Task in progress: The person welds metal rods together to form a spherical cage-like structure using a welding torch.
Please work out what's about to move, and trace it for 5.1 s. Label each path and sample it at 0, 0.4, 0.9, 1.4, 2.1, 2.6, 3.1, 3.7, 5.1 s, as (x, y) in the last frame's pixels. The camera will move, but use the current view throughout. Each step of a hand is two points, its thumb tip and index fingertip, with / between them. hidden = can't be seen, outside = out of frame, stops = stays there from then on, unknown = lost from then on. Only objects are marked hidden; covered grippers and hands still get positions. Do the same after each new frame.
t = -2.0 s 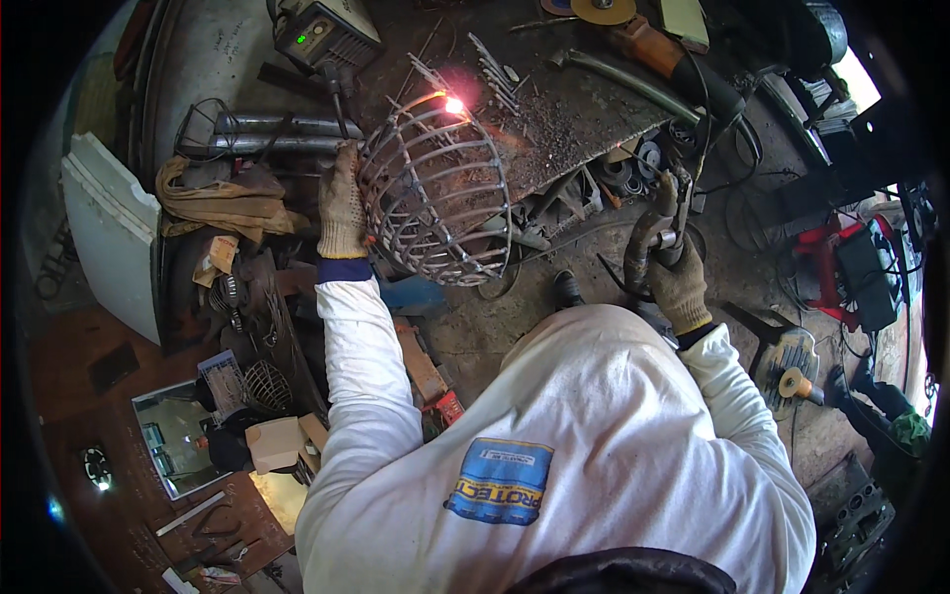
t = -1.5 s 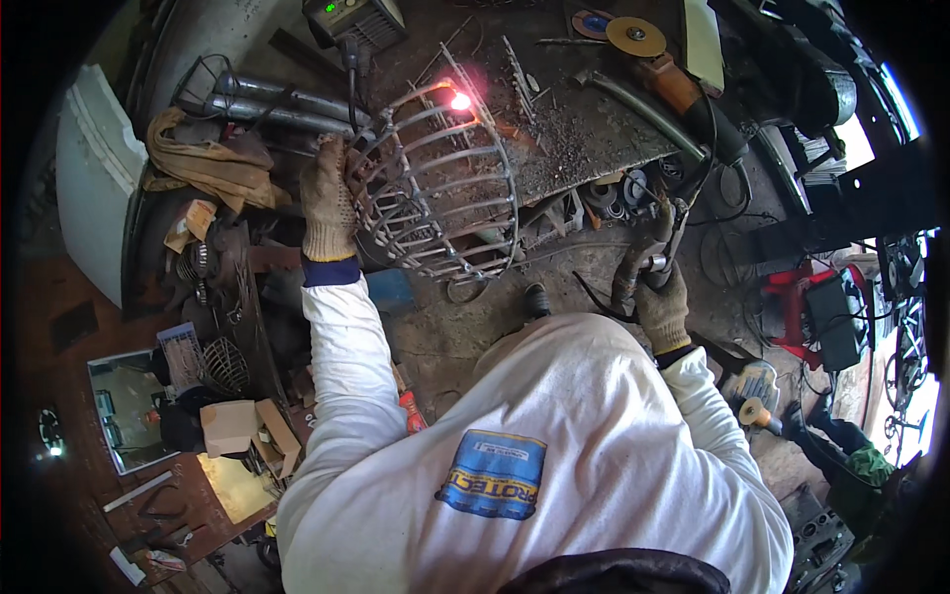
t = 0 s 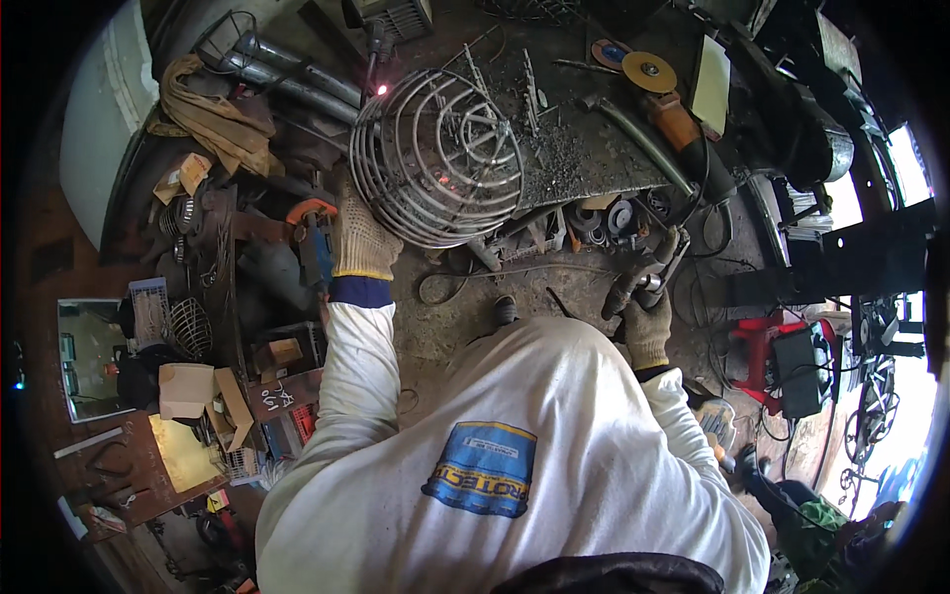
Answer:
dome-shaped metal rod cage: (436, 157) (434, 162) (420, 156) (401, 131) (437, 130) (433, 113) (436, 116) (439, 117) (449, 119)
welding electrode holder with rod: (650, 275) (651, 278) (644, 266) (644, 278) (623, 301) (606, 286) (564, 276) (543, 256) (544, 256)
left hand: (343, 167)/(375, 153) (352, 178)/(383, 165) (342, 167)/(365, 152) (315, 139)/(346, 128) (362, 143)/(358, 102) (346, 86)/(364, 86) (351, 81)/(367, 84) (358, 78)/(367, 84) (406, 82)/(385, 85)
right hand: (628, 296)/(637, 280) (632, 301)/(641, 283) (628, 297)/(640, 274) (621, 313)/(633, 290) (599, 333)/(606, 309) (581, 313)/(593, 292) (545, 303)/(559, 282) (533, 289)/(551, 270) (539, 287)/(553, 268)

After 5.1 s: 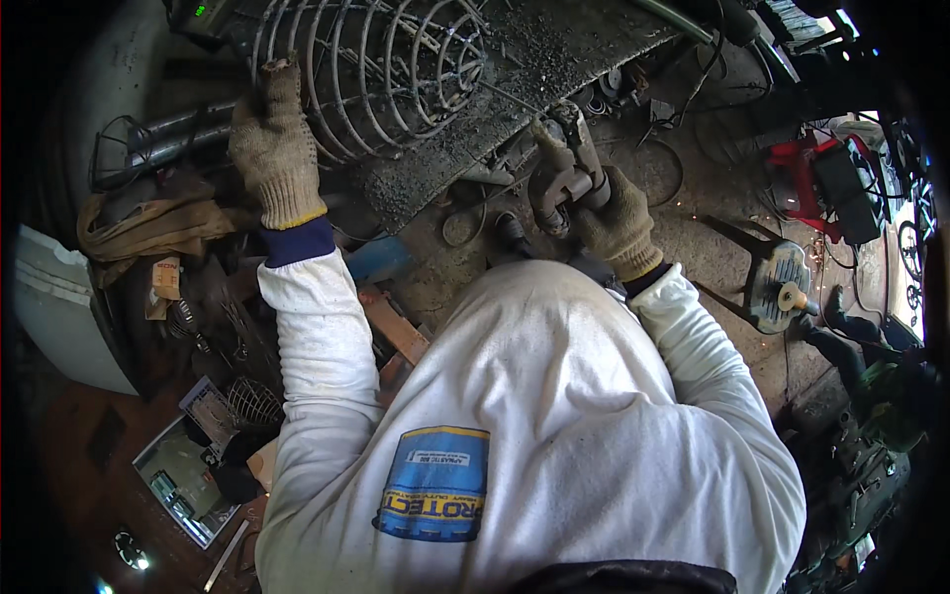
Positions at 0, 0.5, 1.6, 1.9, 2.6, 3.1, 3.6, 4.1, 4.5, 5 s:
welding electrode holder with rod: (566, 166) (562, 166) (564, 164) (561, 165) (571, 166) (559, 163) (562, 168) (564, 174) (560, 171) (589, 180)
left hand: (286, 65)/(272, 82) (294, 86)/(276, 110) (287, 58)/(271, 80) (290, 80)/(270, 95) (281, 60)/(278, 63) (281, 62)/(266, 86) (287, 96)/(269, 88) (275, 70)/(271, 75) (293, 58)/(274, 78) (289, 83)/(271, 70)
right hand: (576, 205)/(582, 176) (575, 194)/(571, 176) (568, 203)/(575, 177) (565, 198)/(566, 177) (563, 202)/(568, 179) (561, 209)/(567, 184) (570, 210)/(568, 195) (567, 207)/(571, 181) stops

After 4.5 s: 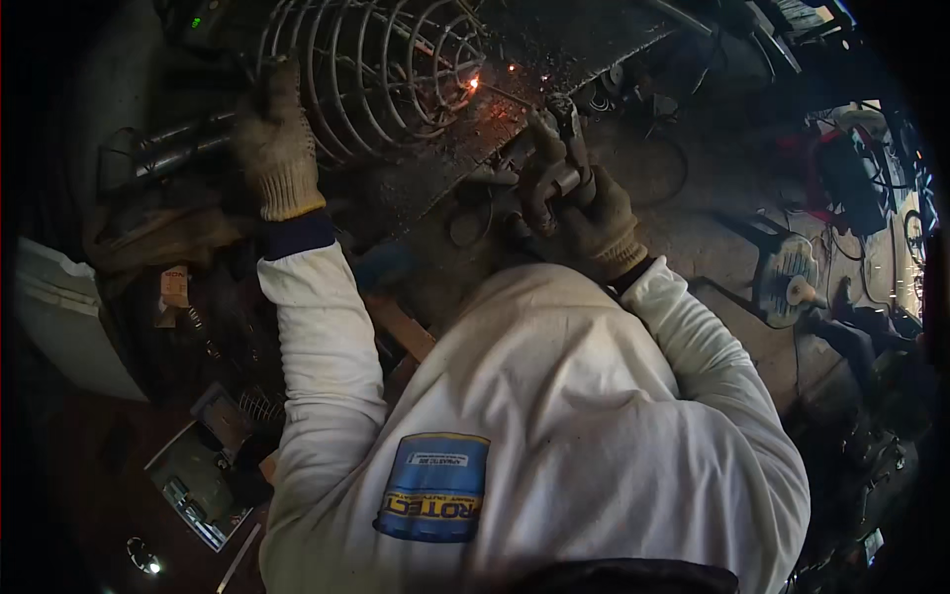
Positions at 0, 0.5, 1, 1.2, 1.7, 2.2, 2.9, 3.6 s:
dome-shaped metal rod cage: (371, 73) (369, 77) (370, 72) (370, 74) (396, 85) stops
welding electrode holder with rod: (555, 160) (584, 168) (558, 165) (561, 167) (586, 183) (576, 177) (571, 172) (555, 192)
left hand: (289, 60)/(272, 81) (287, 85)/(269, 74) (279, 58)/(270, 75) (282, 60)/(263, 83) (292, 67)/(302, 83) (296, 70)/(300, 82) (305, 80)/(299, 86) (295, 70)/(300, 79)
right hand: (559, 200)/(567, 173) (568, 200)/(567, 175) (559, 208)/(567, 178) (563, 210)/(572, 180) (578, 220)/(587, 195) (571, 218)/(581, 186) (566, 209)/(570, 186) (576, 212)/(587, 183)

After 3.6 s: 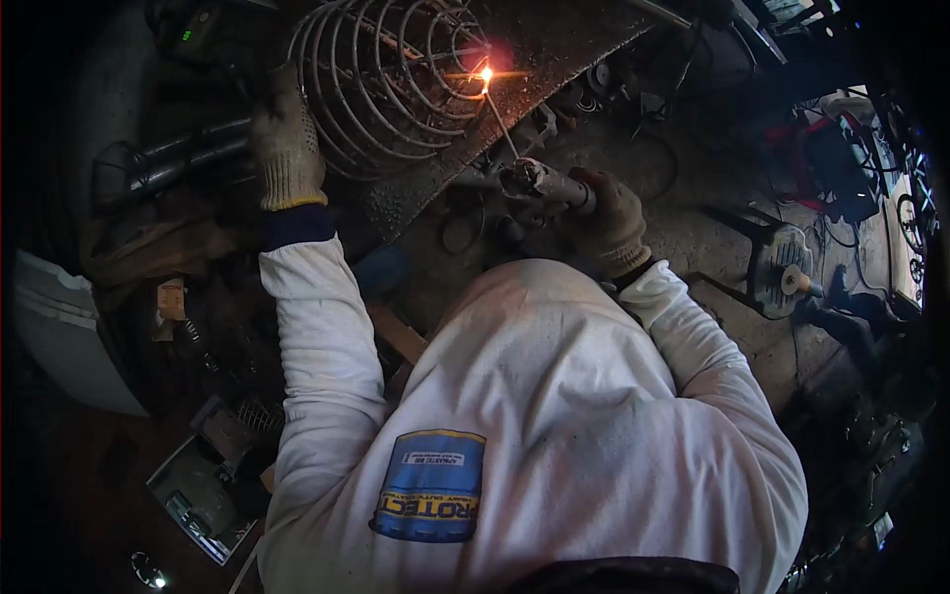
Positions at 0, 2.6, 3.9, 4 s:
welding electrode holder with rod: (543, 184) (576, 171) stops

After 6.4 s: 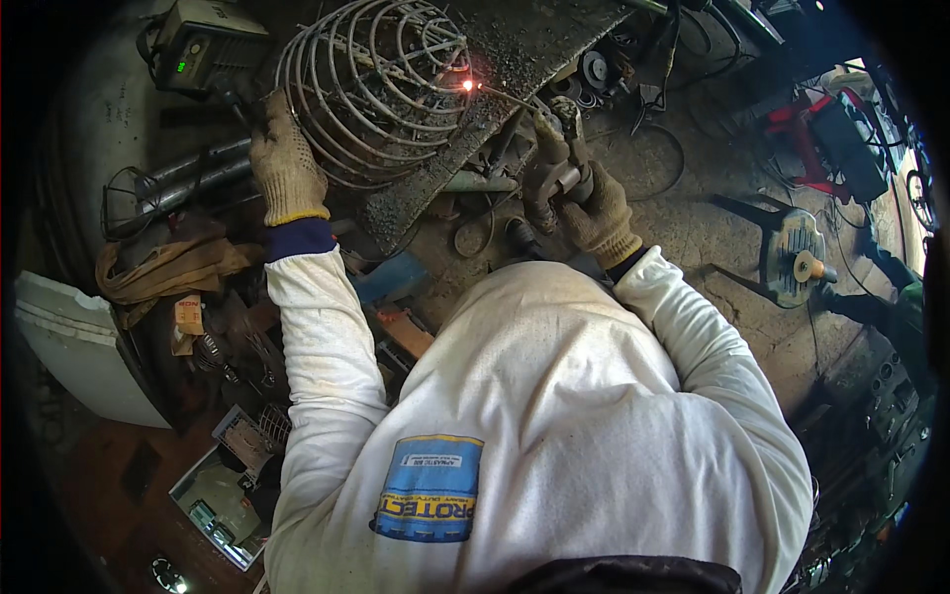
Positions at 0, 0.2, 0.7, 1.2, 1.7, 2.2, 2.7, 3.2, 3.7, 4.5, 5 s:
welding electrode holder with rod: (557, 160) (554, 161) (550, 159) (586, 157) (567, 159) (556, 154) (552, 153) (553, 154) stops
left hand: (269, 92)/(284, 104) (270, 94)/(287, 103) (270, 94)/(286, 103) (280, 94)/(296, 101) (271, 95)/(284, 99) (272, 99)/(279, 104) (275, 97)/(287, 101) (276, 95)/(283, 102) (277, 95)/(285, 107) (280, 98)/(283, 109) (299, 123)/(284, 108)

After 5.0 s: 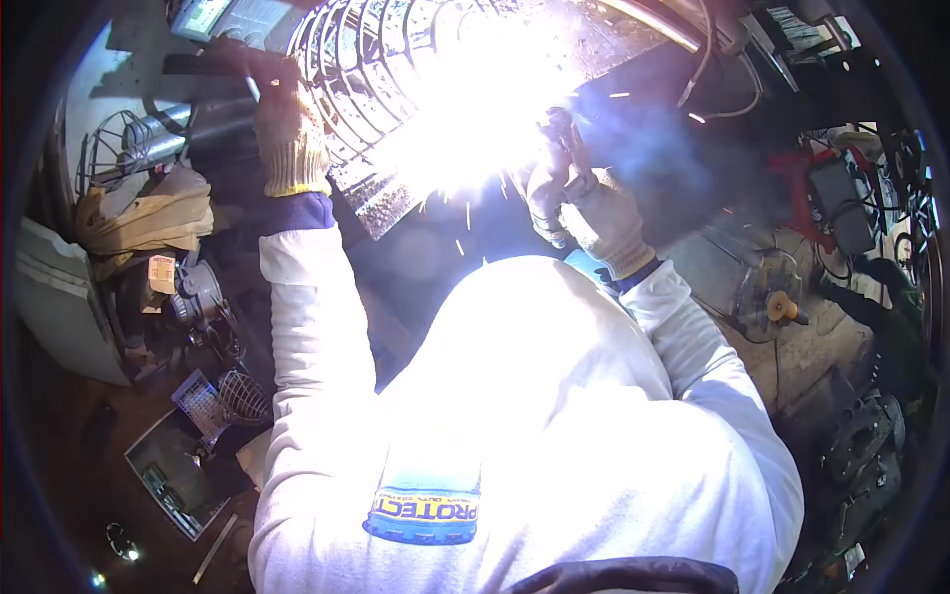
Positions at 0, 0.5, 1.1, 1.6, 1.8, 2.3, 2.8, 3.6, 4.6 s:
welding electrode holder with rod: (561, 172) (579, 178) (562, 171) (573, 179) (578, 183) (557, 175) (556, 175) (553, 178) (576, 185)
left hand: (305, 92)/(293, 74) (306, 71)/(288, 68) (292, 66)/(290, 75) (296, 96)/(287, 78) (312, 89)/(293, 62) (291, 62)/(293, 74) (297, 75)/(296, 73) (306, 69)/(287, 66) (320, 81)/(298, 68)
right hand: (565, 203)/(559, 189) (578, 208)/(589, 178) (564, 213)/(572, 182) (556, 218)/(555, 195) (565, 212)/(573, 188) (563, 215)/(570, 187) (554, 208)/(558, 176) (560, 205)/(568, 175) (564, 217)/(572, 196)

